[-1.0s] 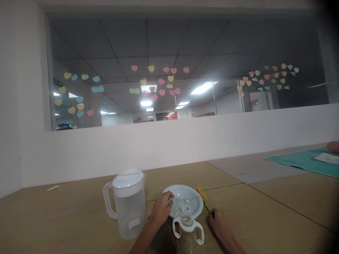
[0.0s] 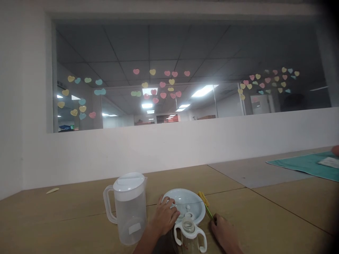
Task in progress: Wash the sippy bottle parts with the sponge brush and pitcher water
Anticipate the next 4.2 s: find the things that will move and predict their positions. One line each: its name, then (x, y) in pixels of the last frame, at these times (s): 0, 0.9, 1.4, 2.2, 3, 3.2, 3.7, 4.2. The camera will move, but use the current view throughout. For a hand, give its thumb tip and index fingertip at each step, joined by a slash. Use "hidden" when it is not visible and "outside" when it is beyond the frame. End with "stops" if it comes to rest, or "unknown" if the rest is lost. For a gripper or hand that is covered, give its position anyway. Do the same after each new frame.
yellow sponge brush with green handle: (207, 208) (207, 208) (207, 209) (220, 202) (194, 206) (195, 207) (201, 206) (213, 195)
clear nipple with weighted straw: (182, 206) (182, 206) (182, 206) (175, 209) (168, 190) (168, 188) (168, 186) (158, 190)
left hand: (178, 211)/(178, 214) (183, 216)/(179, 217) (183, 220)/(178, 221) (170, 210)/(173, 205) (169, 186)/(165, 180) (165, 185)/(162, 178) (161, 186)/(161, 177) (162, 192)/(165, 181)
right hand: (214, 219)/(213, 224) (214, 220)/(212, 224) (213, 219)/(212, 224) (226, 209)/(223, 213) (208, 211)/(209, 220) (210, 212)/(211, 223) (214, 211)/(216, 225) (223, 206)/(226, 221)

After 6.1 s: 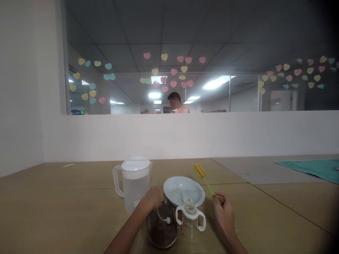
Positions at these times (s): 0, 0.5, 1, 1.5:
yellow sponge brush with green handle: (208, 183) (199, 193) stops
clear nipple with weighted straw: (160, 215) (162, 216) (165, 220) (165, 220)
left hand: (163, 202)/(168, 193) (160, 205)/(165, 189) (181, 201)/(179, 202) (181, 196)/(181, 187)
right hand: (214, 194)/(215, 193) (203, 193)/(203, 193) (209, 188)/(204, 192) (214, 187)/(208, 191)

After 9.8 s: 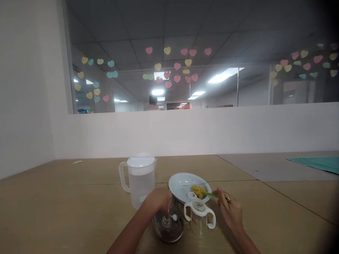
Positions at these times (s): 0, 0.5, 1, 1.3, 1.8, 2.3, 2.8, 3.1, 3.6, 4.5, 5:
yellow sponge brush with green handle: (210, 195) (207, 195) (203, 189) (202, 189) (208, 194) (205, 193) (219, 187) (221, 188) (214, 186) (216, 191) (211, 199)
white screw collar ring: (192, 195) (184, 195) (177, 186) (175, 183) (174, 180) (167, 221) (166, 222) stops
clear sippy bottle with white handles: (200, 217) (200, 217) (200, 217) (200, 217) (200, 217) (200, 217) (200, 217) (198, 207) (181, 179) (177, 179) (199, 200)
left hand: (167, 217)/(168, 209) (186, 201)/(185, 193) (180, 192)/(179, 181) (180, 192)/(179, 177) (177, 183)/(177, 172) (174, 222)/(170, 209) (203, 222)/(195, 201) (206, 209)/(201, 195) (186, 189)/(184, 171) (180, 184)/(187, 176) (207, 198)/(189, 170)
right hand: (219, 189)/(214, 195) (224, 184)/(215, 192) (227, 184)/(216, 188) (220, 183)/(213, 187) (224, 183)/(218, 190) (224, 185)/(218, 190) (233, 186)/(229, 191) (234, 186)/(234, 192) (232, 183)/(228, 187) (235, 187)/(233, 194) (221, 198)/(223, 199)

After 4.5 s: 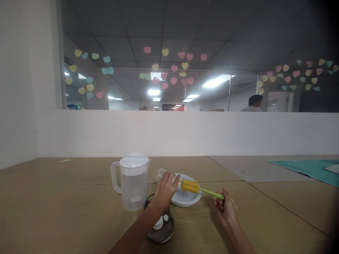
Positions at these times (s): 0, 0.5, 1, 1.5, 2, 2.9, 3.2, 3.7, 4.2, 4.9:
yellow sponge brush with green handle: (207, 191) (203, 198) stops
clear nipple with weighted straw: (164, 216) (164, 216) (164, 216) (164, 216) (164, 216) (157, 209) (169, 187) (176, 184) (175, 187) (175, 187)
clear sippy bottle with white handles: (170, 179) (190, 200) (197, 221) (192, 225) (190, 222) stops
thin wire straw brush: (186, 190) (186, 190) (186, 190) (186, 190) (189, 189) (186, 197) (188, 194) (187, 195) (191, 185) hidden
left hand: (172, 183)/(179, 176) (197, 198)/(182, 170) (206, 233)/(198, 198) (190, 213)/(186, 201) (158, 211)/(160, 214) (163, 203)/(164, 200) (163, 183)/(168, 183) (178, 186)/(179, 186) (177, 188)/(180, 190) (178, 188)/(181, 190)
right hand: (223, 187)/(221, 193) (210, 197)/(212, 198) (204, 202)/(204, 204) (203, 202)/(197, 199) (207, 196)/(202, 191) (200, 190)/(205, 199) (199, 191)/(201, 192) (195, 192)/(195, 187) (206, 187)/(203, 183) (200, 211)/(193, 203)

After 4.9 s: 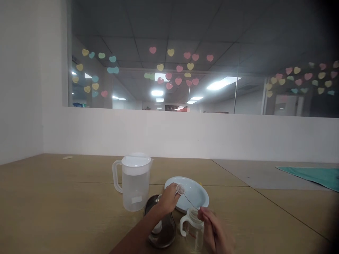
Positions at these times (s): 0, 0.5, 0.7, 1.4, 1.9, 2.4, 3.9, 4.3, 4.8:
clear nipple with weighted straw: (180, 190) (180, 190) (180, 191) (195, 194) (192, 196) (194, 197) (187, 185) (183, 194) (184, 189)
thin wire straw brush: (191, 202) (192, 204) (191, 204) hidden hidden hidden (210, 178) (208, 180) (201, 183)
left hand: (181, 190)/(184, 192) (180, 190)/(184, 190) (182, 190)/(185, 191) (198, 197)/(207, 201) (194, 194)/(200, 199) (196, 200)/(201, 203) (183, 186)/(185, 187) (179, 189)/(181, 193) (184, 185)/(187, 188)
right hand: (204, 216)/(198, 207) (205, 221)/(199, 212) (202, 220)/(195, 211) (198, 208)/(191, 197) (206, 222)/(198, 213) (200, 214)/(191, 203) (211, 183)/(205, 188) (210, 185)/(205, 190) (203, 188)/(199, 193)

